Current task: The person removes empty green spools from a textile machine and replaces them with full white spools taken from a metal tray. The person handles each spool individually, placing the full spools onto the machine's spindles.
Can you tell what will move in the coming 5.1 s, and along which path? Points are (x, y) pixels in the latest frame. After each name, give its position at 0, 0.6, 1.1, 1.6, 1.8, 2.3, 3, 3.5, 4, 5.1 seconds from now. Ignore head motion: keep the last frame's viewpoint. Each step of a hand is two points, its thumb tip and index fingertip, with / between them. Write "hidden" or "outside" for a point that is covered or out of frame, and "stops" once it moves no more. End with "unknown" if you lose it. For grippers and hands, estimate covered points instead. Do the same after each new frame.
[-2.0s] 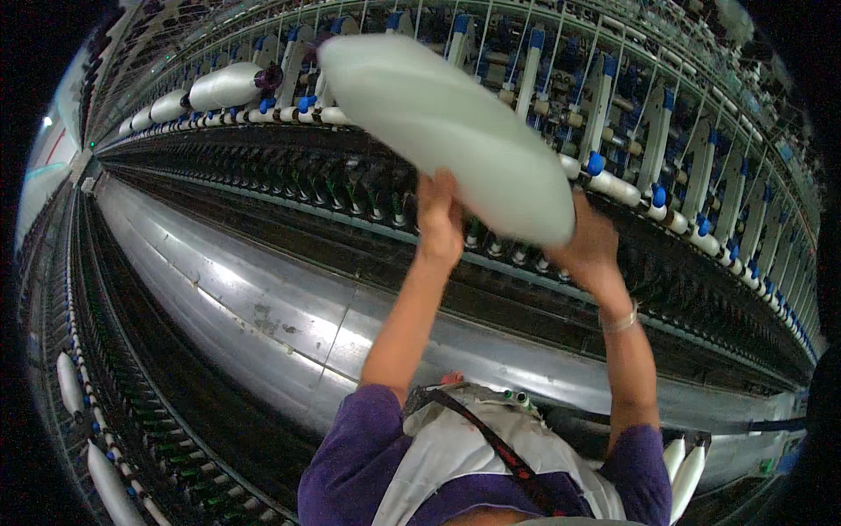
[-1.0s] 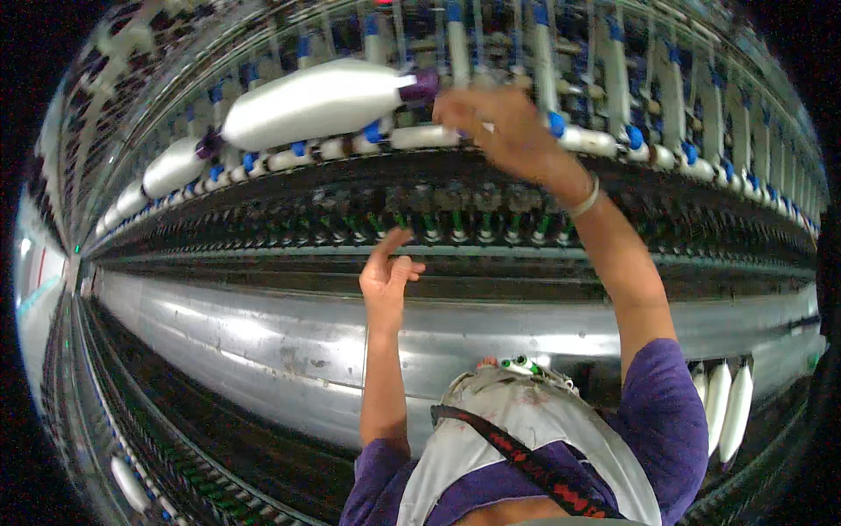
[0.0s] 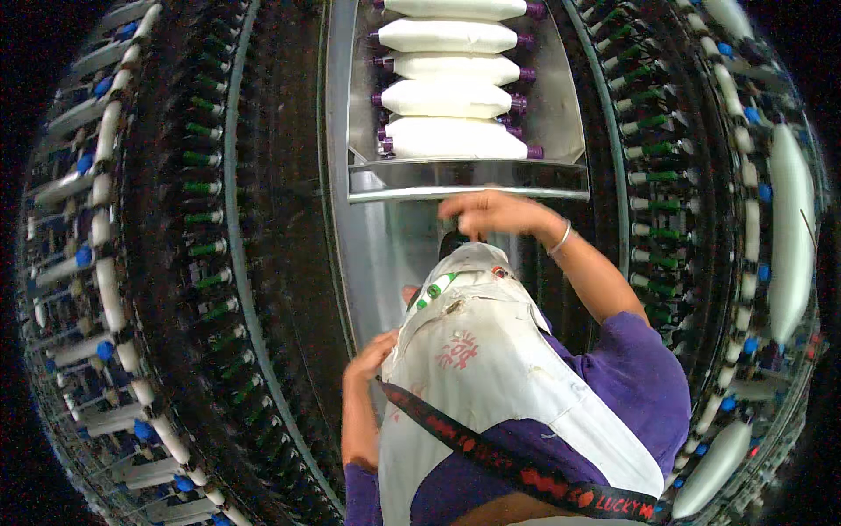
metal cart: (467, 105) (467, 105) (467, 105) (467, 105) (467, 105) (467, 105) (477, 77) (465, 72) (442, 44) (408, 22)
full white spool: (453, 138) (451, 165) (455, 107) (261, 294) (275, 389) (129, 466) (110, 426) stops
left hand: (399, 334)/(407, 331) (435, 224)/(426, 215) (389, 148)/(432, 125) (279, 342)/(264, 250) (308, 425)/(267, 350) (172, 438)/(139, 462) (255, 267)/(192, 270) (460, 178)/(468, 140) (472, 132)/(474, 92) (419, 16)/(411, 21)
right hand: (467, 224)/(450, 216) (522, 181)/(505, 166) (588, 188)/(547, 172) (501, 255)/(453, 290) (428, 317)/(377, 303) (115, 343)/(87, 345) (494, 197)/(488, 155) (522, 168)/(515, 136) (525, 110)/(513, 77) (430, 22)/(427, 18)

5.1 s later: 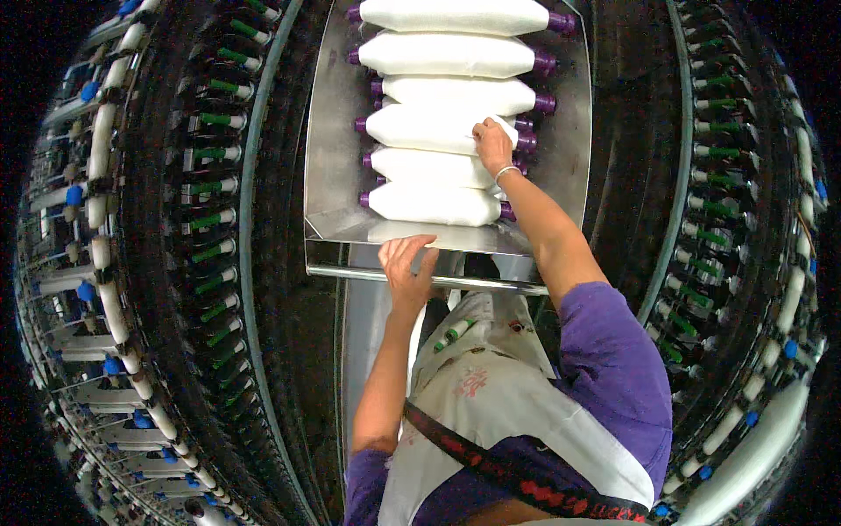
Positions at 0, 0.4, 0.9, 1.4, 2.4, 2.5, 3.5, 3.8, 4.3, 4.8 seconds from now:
metal cart: (447, 138) (444, 123) (444, 123) (444, 123) (444, 123) (444, 123) (444, 123) (533, 60) (524, 77) (515, 67)
full white spool: (453, 14) (453, 14) (457, 19) (468, 14) (204, 354) (207, 374) (143, 491) (130, 502) stops
full white spool: (447, 55) (447, 55) (447, 55) (447, 55) (447, 55) (447, 55) (447, 55) (447, 55) (447, 55) (492, 32)
left hand: (438, 252)/(430, 239) (393, 258)/(388, 246) (442, 362)/(449, 367) (522, 239)/(511, 198) outside/(234, 442) outside/(239, 457) (170, 483)/(143, 519) (230, 428)/(183, 455) (473, 216)/(492, 161) (455, 213)/(477, 160)
right hand: (477, 140)/(475, 131) (416, 266)/(401, 252) (552, 38)/(545, 15) (573, 37)/(564, 7) (414, 476)/(318, 395) (419, 491)/(337, 430) (129, 429)/(107, 472) (464, 238)/(472, 185) (575, 164)/(586, 143) (605, 50)/(600, 42)

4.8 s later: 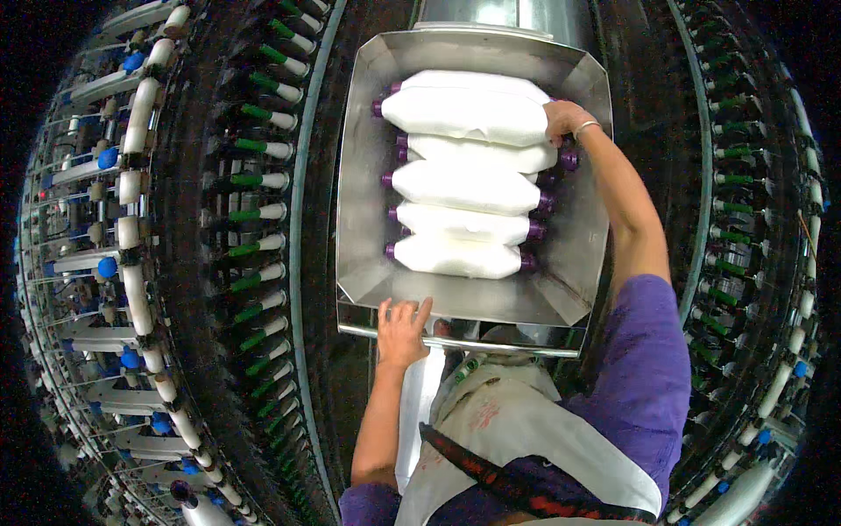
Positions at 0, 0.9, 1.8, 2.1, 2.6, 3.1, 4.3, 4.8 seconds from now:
metal cart: (470, 184) (464, 166) (464, 166) (464, 166) (464, 166) (464, 169) (458, 189) (458, 189)
full white spool: (467, 116) (363, 189) (116, 356) (113, 368) (91, 354) stops
full white spool: (465, 187) (465, 187) (465, 187) (465, 187) (466, 155) (462, 170) (614, 276) (664, 255)
left hand: (421, 335)/(429, 300) (295, 300)/(302, 277) (198, 414)/(152, 399) (126, 341)/(68, 341) (385, 299)/(359, 238) (424, 322)/(446, 279) (459, 441)/(613, 289) (620, 370)/(655, 263)
right hand: (555, 141)/(551, 130) (490, 308)/(509, 251) (125, 249)/(99, 251) (93, 254)/(74, 263) (538, 188)/(545, 175) (528, 203)/(532, 188) (548, 422)/(619, 414) (559, 414)/(618, 375)

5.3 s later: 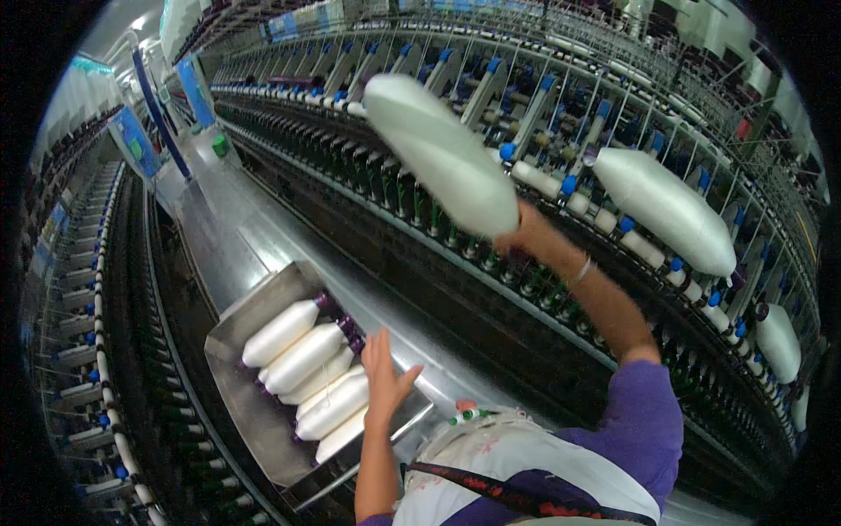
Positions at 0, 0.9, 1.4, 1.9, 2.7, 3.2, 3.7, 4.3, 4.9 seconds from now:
metal cart: (313, 381) (305, 371) (278, 337) (242, 304) (230, 288) stops
full white spool: (440, 155) (456, 103) stops
full white spool: (305, 358) (305, 358) (305, 358) (305, 358) (305, 358) (236, 286) (221, 279) (183, 221) (197, 178)
empty purple tube: (292, 82) (292, 82) (292, 82) (292, 82) (219, 231) (244, 310) stops
left hand: (419, 375)/(381, 335) (383, 446)/(364, 415) (340, 399)/(322, 369) (294, 362)/(280, 336) (272, 331)/(259, 306) (267, 313)/(254, 305) (255, 284)/(254, 288) (176, 236)/(183, 230) (189, 196)/(188, 192)
right hand: (494, 242)/(494, 202) (433, 396)/(391, 365) (371, 355)/(351, 339) (315, 110)/(311, 102) (269, 182)/(253, 181) (264, 261)/(258, 255) (250, 256)/(245, 250) (239, 230)/(235, 209) (246, 234)/(247, 210)

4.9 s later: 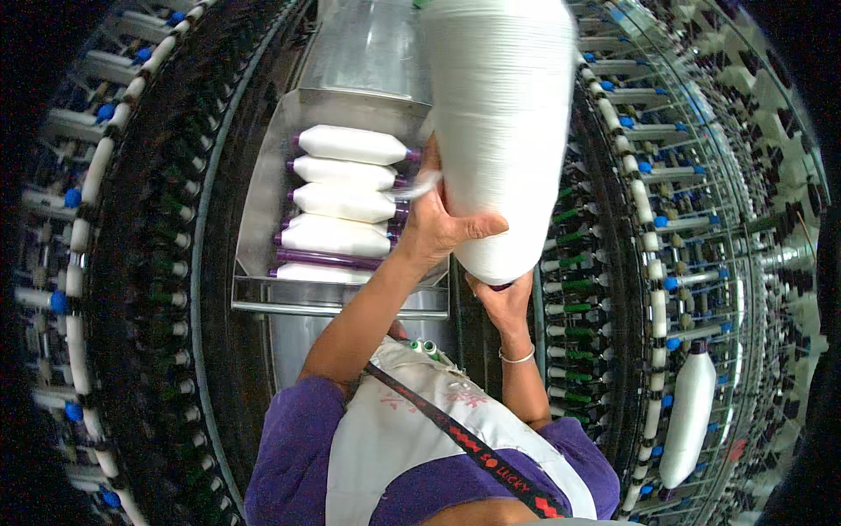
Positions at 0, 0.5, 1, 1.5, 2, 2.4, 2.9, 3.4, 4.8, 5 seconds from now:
metal cart: (344, 197) (344, 197) (359, 203) (353, 198) (353, 179) (360, 138) (353, 117) (357, 117) (339, 120) (338, 118)
full white spool: (499, 131) (557, 183) (681, 191) (685, 168) stops
full white spool: (352, 145) (352, 145) (352, 145) (352, 145) (352, 145) (352, 145) (352, 145) (352, 145) (338, 105) (334, 112)
empty purple tube: hidden outside outside outside outside outside outside hidden (337, 174) (337, 174)
left hand: (498, 223)/(461, 129) (538, 238)/(521, 180) (335, 322)/(365, 277) (342, 321)/(354, 276) (352, 292)/(367, 256) (365, 256)/(373, 219) (367, 226)/(361, 192) (362, 222)/(356, 187) (367, 213)/(367, 187) (366, 222)/(364, 186)
right hand: (468, 282)/(496, 247) (514, 315)/(541, 277) (698, 267)/(709, 253) (526, 259)/(554, 236) (416, 269)/(423, 254) (491, 104)/(500, 94) (574, 18)/(584, 14) unknown

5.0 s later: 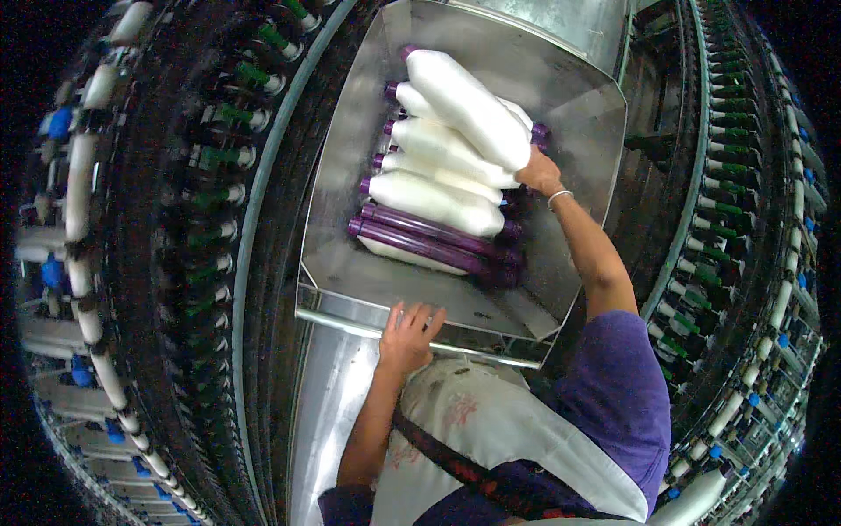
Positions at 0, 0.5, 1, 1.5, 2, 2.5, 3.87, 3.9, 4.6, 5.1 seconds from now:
metal cart: (457, 178) (486, 410) (486, 410) (486, 410) (486, 410) (486, 410) (553, 220) (552, 218) (546, 208) (579, 285)
full white spool: (469, 110) (524, 199) (285, 400) (202, 506) (273, 517) outside hidden hidden outside outside
full white spool: (436, 204) (436, 204) (436, 204) (436, 204) (436, 204) (436, 204) (436, 204) (436, 204) (488, 170) (625, 175)
left hand: (425, 344)/(441, 310) (449, 357)/(493, 288) outside/(246, 503) outside outside outside (454, 329)/(482, 292) (453, 329)/(481, 294) (438, 290)/(472, 252) (569, 429)/(604, 323)
right hand: (517, 175)/(524, 152) (582, 371)/(533, 368) (421, 494)/(386, 458) (380, 512)/(344, 493) outside (189, 518)/outside (569, 231)/(582, 216) (563, 223)/(573, 211) (575, 221)/(577, 211) (626, 424)/(584, 384)

